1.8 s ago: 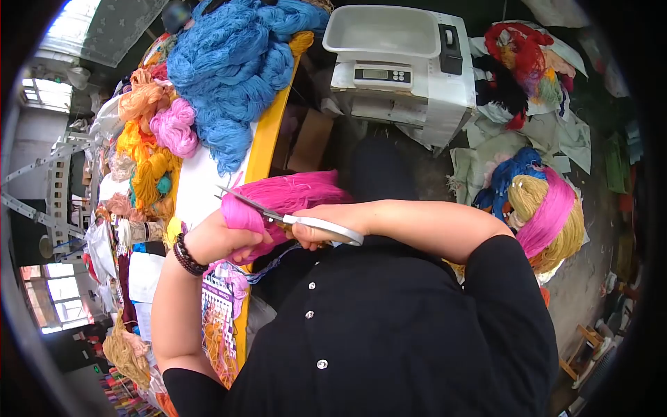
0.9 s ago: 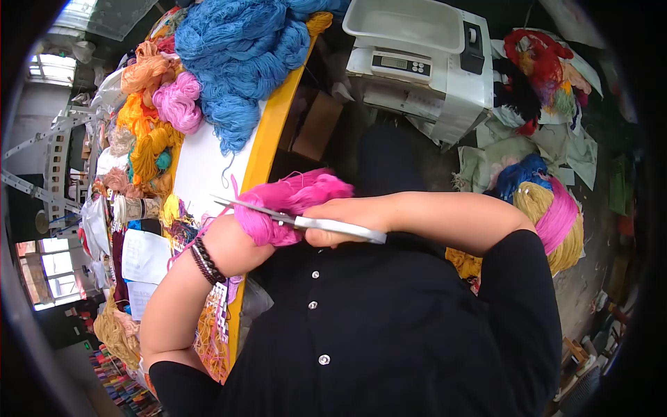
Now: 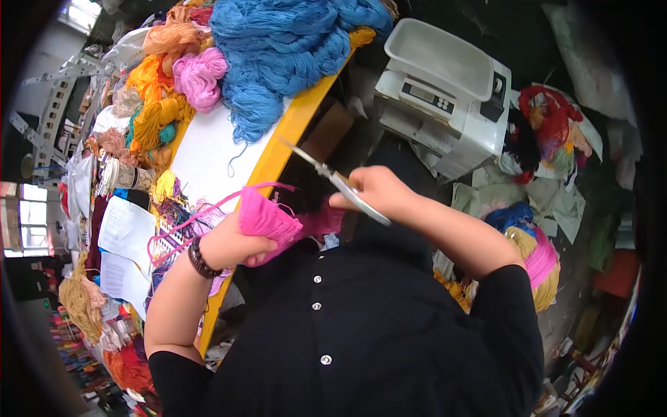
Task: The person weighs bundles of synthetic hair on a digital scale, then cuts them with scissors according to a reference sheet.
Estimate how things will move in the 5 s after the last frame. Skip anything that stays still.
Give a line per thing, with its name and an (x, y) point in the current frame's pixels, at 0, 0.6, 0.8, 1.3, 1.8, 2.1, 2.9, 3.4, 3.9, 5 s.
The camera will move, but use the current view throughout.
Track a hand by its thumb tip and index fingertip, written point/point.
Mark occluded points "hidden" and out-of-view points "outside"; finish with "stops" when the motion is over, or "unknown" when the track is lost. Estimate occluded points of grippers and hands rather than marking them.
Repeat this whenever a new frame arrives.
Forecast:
scissors with yellow and grey handles: (331, 175) (238, 148) (224, 145) (235, 150) stops
hot pink fibre bundle: (271, 222) (155, 209) (169, 246) (210, 274) (223, 252) (224, 250) (269, 223) (228, 185) hidden (243, 223)
thin hot pink strand: (198, 217) (154, 232) (125, 254) (216, 206) (148, 83) (282, 245) hidden hidden hidden hidden
left hand: (271, 246)/(277, 238) (53, 220)/(63, 177) (61, 254)/(63, 226) (134, 276)/(134, 265) (154, 250)/(157, 242) (157, 248)/(161, 241) (221, 222)/(234, 211) (141, 191)/(160, 189) unknown
right hand: (331, 204)/(355, 202) (240, 161)/(251, 150) (232, 171)/(235, 164) (260, 181)/(264, 179) unknown

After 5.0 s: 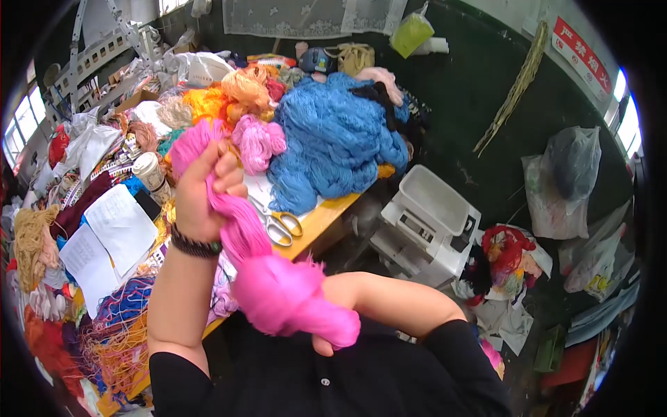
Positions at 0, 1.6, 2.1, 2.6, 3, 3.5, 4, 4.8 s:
hot pink fibre bundle: (266, 276) (342, 147) (281, 80) stops
light pink fibre skein: (258, 142) (258, 142) (258, 142) (261, 138) (284, 78) (378, 190) (348, 236) (311, 189)
left hand: (214, 146)/(220, 153) (242, 294)/(260, 293) (178, 301)/(187, 293) (171, 313)/(179, 304) (164, 302)/(170, 293) (219, 269)/(221, 247) (316, 217)/(330, 194) (342, 154)/(363, 129)
right hand: (325, 355)/(259, 319) (321, 49)/(318, 48) (254, 148)/(256, 138) (247, 138)/(251, 143) outside (401, 89)/(404, 63) (362, 236)/(365, 188) (358, 271)/(359, 264)

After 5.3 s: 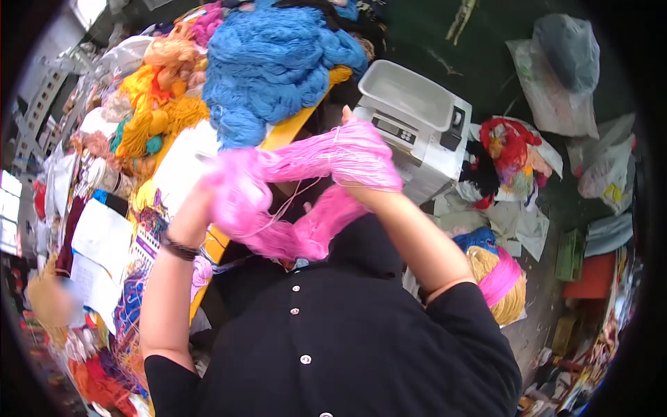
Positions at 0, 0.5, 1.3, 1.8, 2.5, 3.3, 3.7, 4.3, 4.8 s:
scissors with yellow and grey handles: (224, 164) (224, 164) (224, 164) (224, 164) (224, 164) (224, 164) (224, 164) (220, 165) (318, 164)
light pink fibre skein: (302, 182) (300, 179) (302, 187) (273, 202) (362, 177) (291, 199) (283, 195) (241, 226) (240, 216)
left hand: (214, 190)/(221, 170) (259, 178)/(264, 165) (171, 175)/(165, 156) (141, 156)/(166, 131) (298, 214)/(303, 212) (254, 247)/(285, 208) (224, 213)/(263, 175) (232, 222)/(254, 198) (218, 215)/(242, 182)
right hand: (328, 147)/(334, 116) (301, 176)/(297, 131) (406, 147)/(416, 119) (404, 153)/(396, 146) (364, 151)/(374, 106) (279, 166)/(279, 136) (235, 187)/(218, 153) (233, 176)/(236, 165) (313, 201)/(315, 187)

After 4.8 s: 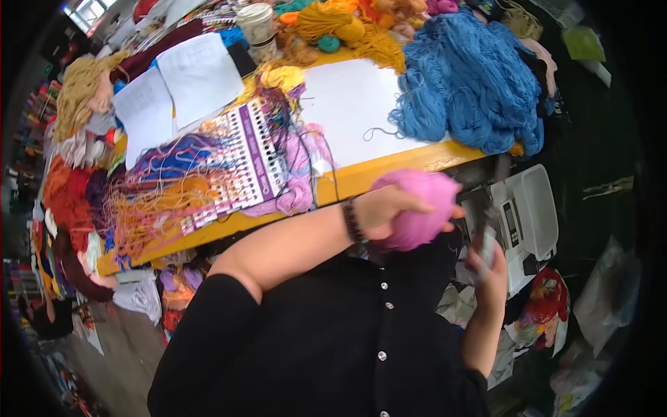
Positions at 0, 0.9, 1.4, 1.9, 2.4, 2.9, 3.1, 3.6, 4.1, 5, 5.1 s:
scissors with yellow and grey handles: (490, 224) (476, 313) (458, 320) (462, 316) (467, 315) (469, 315) (465, 313) (466, 314) (465, 314) (469, 306) (464, 305)
light pink fibre skein: (417, 208) (428, 254) (413, 250) (414, 249) (416, 251) (415, 250) (413, 250) (413, 250) (413, 250) stops
left hand: (433, 208)/(457, 193) (363, 182)/(386, 163) (334, 178)/(366, 166) (338, 175)/(367, 163) (338, 177)/(366, 165) stops
right hand: (472, 251)/(475, 238) (464, 321)/(461, 324) (461, 322)/(444, 332) (467, 319)/(447, 325) (469, 321)/(450, 324) (472, 322)/(452, 323) (468, 320)/(449, 323) (470, 321)/(451, 322) (468, 321)/(449, 324) (469, 313)/(452, 317) (464, 311)/(448, 319)

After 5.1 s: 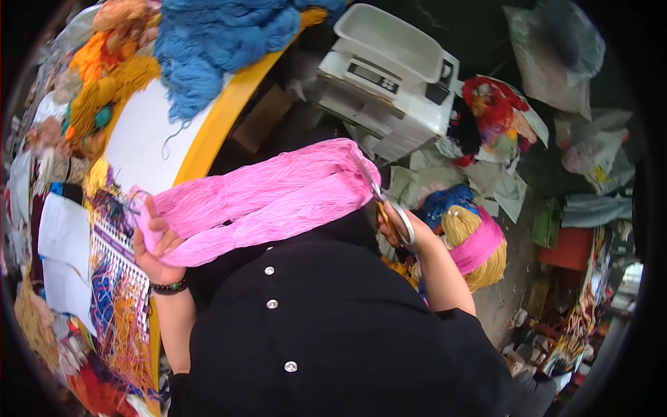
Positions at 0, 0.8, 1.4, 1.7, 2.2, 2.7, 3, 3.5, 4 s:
scissors with yellow and grey handles: (380, 196) (275, 192) (206, 242) (191, 235) (211, 254) (204, 246) (247, 214) (301, 186) (251, 175)
light pink fibre skein: (258, 202) (176, 242) (162, 260) (163, 261) (165, 259) (155, 259) (142, 237) (222, 163) (228, 164)
left hand: (136, 231)/(148, 197) (97, 287)/(95, 247) (96, 305)/(90, 267) (101, 303)/(96, 271) (101, 302)/(96, 271) (94, 297)/(89, 262) (85, 243)/(99, 187) (188, 134)/(212, 145) (217, 174)/(217, 182)
right hand: (385, 202)/(381, 221) (289, 206)/(301, 215) (213, 255)/(241, 247) (202, 251)/(225, 245) (227, 265)/(249, 253) (231, 257)/(241, 253) (272, 247)/(287, 237) (322, 209)/(303, 203) (260, 198)/(268, 201)

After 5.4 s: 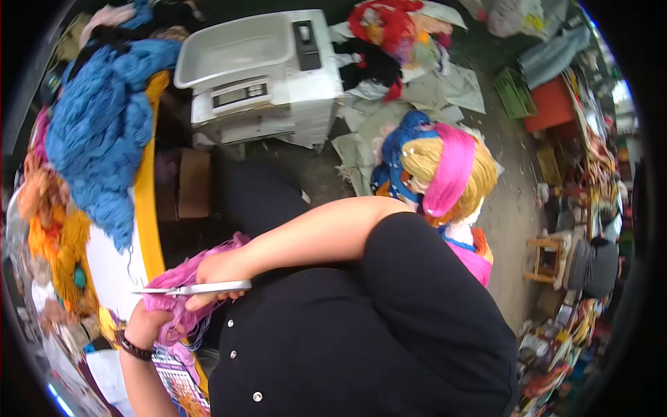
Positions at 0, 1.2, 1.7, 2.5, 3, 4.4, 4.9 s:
scissors with yellow and grey handles: (188, 290) hidden (119, 264) stops
light pink fibre skein: (188, 287) (73, 341) (260, 246) (224, 230) (257, 203) (163, 298) (154, 304)
right hand: (190, 311)/(221, 301) (133, 302)/(160, 324) (375, 236)/(321, 238) (249, 187)/(212, 173) (366, 78)/(335, 75) (170, 274)/(169, 266) (161, 291)/(164, 289)

